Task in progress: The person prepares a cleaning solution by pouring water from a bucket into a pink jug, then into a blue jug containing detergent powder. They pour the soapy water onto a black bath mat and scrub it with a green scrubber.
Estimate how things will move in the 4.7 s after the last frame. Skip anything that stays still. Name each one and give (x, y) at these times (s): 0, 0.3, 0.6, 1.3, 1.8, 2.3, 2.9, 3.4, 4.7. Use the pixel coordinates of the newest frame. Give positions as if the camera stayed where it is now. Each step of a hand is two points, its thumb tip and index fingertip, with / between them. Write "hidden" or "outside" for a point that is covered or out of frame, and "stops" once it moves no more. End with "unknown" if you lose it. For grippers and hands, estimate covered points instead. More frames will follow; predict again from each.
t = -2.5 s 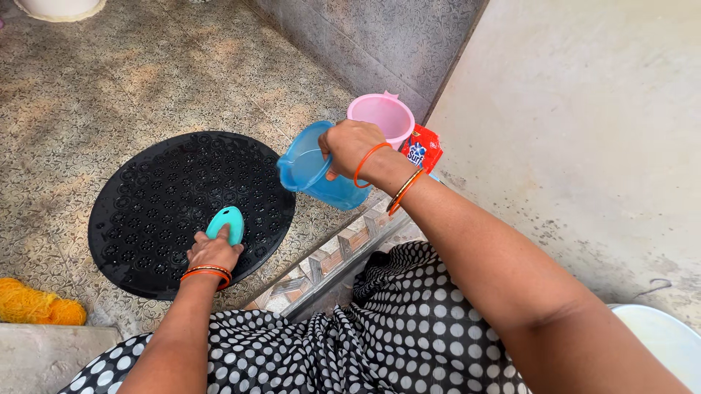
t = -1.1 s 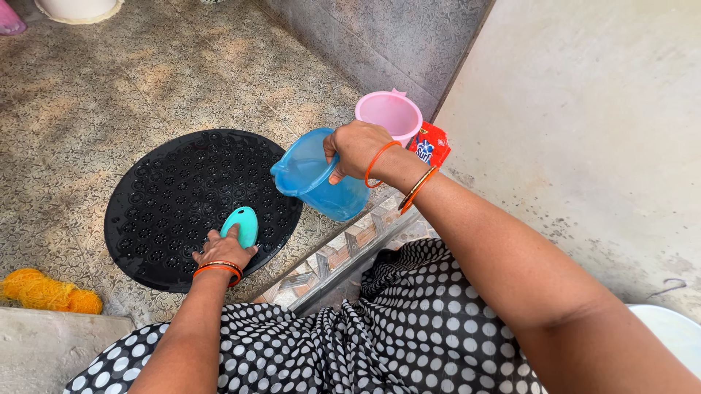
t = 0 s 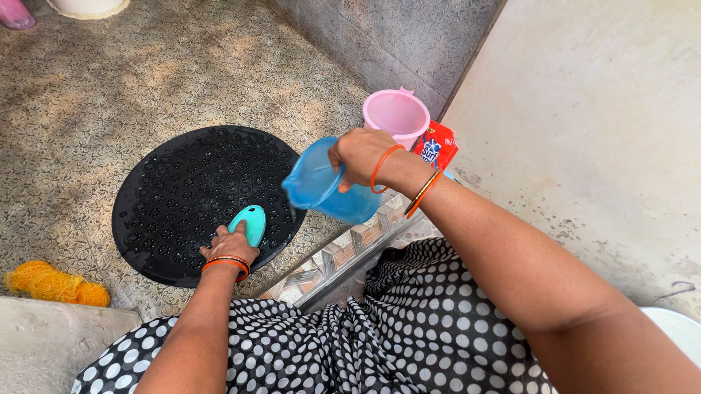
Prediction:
blue plastic jug: (332, 184) (339, 174) (303, 202) (296, 211) (312, 207) (295, 207) (327, 175) (336, 186) (342, 176)
teal green scrub brush: (248, 227) (245, 227) (233, 225) (208, 226) (210, 227) (217, 224) (255, 228) (258, 228) (251, 228)
left hand: (258, 253)/(240, 221) (255, 250)/(237, 219) (248, 249)/(224, 219) (229, 247)/(199, 223) (230, 246)/(199, 223) (236, 244)/(206, 222) (261, 257)/(245, 217) (271, 250)/(253, 219) (263, 248)/(248, 221)
right hand: (345, 193)/(339, 168) (350, 185)/(341, 161) (323, 210)/(316, 184) (316, 216)/(305, 192) (324, 214)/(313, 192) (318, 213)/(308, 188) (340, 188)/(342, 169) (362, 197)/(356, 187) (318, 213)/(312, 214)

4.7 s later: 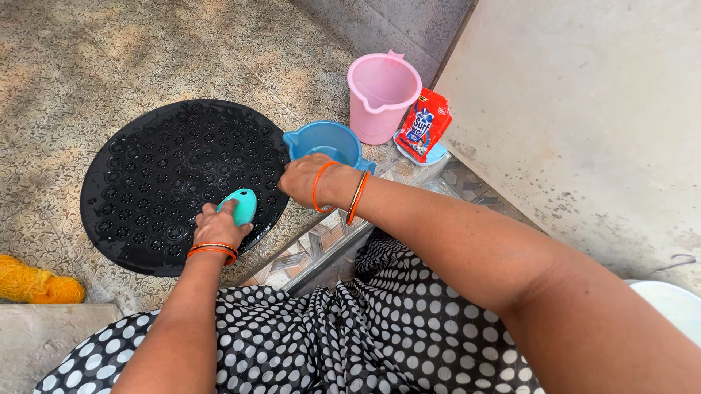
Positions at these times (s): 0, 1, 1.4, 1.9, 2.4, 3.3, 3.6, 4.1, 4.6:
teal green scrub brush: (237, 209) (243, 210) (243, 210) (252, 212) (251, 214) (245, 215) (227, 213) (236, 215) (260, 217)
left hand: (251, 229)/(233, 202) (255, 233)/(240, 204) (254, 234)/(240, 204) (257, 238)/(250, 205) (259, 236)/(245, 207) (252, 239)/(239, 212) (246, 235)/(228, 214) (247, 237)/(233, 211) (267, 242)/(254, 209)
right hand: (304, 190)/(298, 192) (307, 192)/(299, 193) (306, 193)/(299, 194) (287, 195)/(280, 196) (289, 192)/(281, 190) stops

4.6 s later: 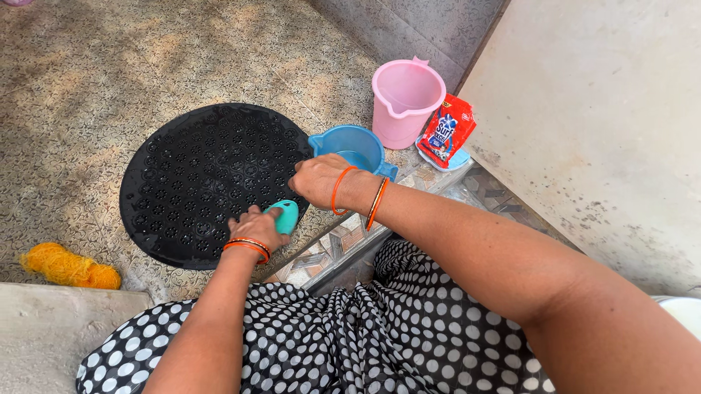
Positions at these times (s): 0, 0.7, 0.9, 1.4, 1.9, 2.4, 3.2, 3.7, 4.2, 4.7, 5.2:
teal green scrub brush: (280, 217) (269, 219) (231, 218) (267, 220) (273, 220) (270, 219) (257, 214) stops
left hand: (286, 241)/(275, 209) (276, 244)/(258, 208) (248, 239)/(222, 210) (272, 247)/(255, 208) (277, 244)/(259, 201) (271, 246)/(256, 198) (263, 237)/(243, 195) stops

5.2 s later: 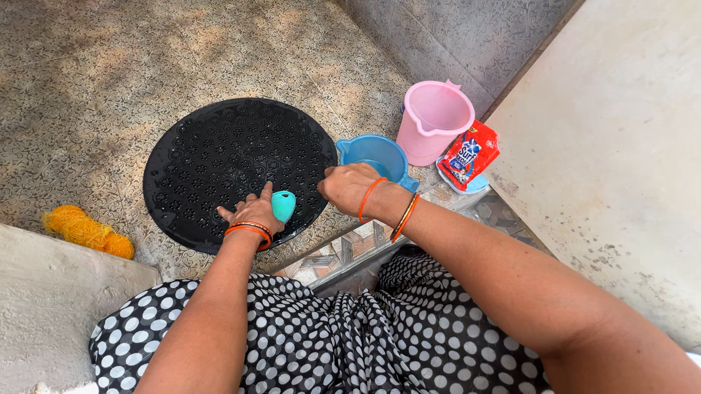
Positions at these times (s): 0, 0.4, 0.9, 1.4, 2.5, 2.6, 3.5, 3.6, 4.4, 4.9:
teal green scrub brush: (280, 207) (281, 207) (282, 206) (282, 205) (288, 203) stops

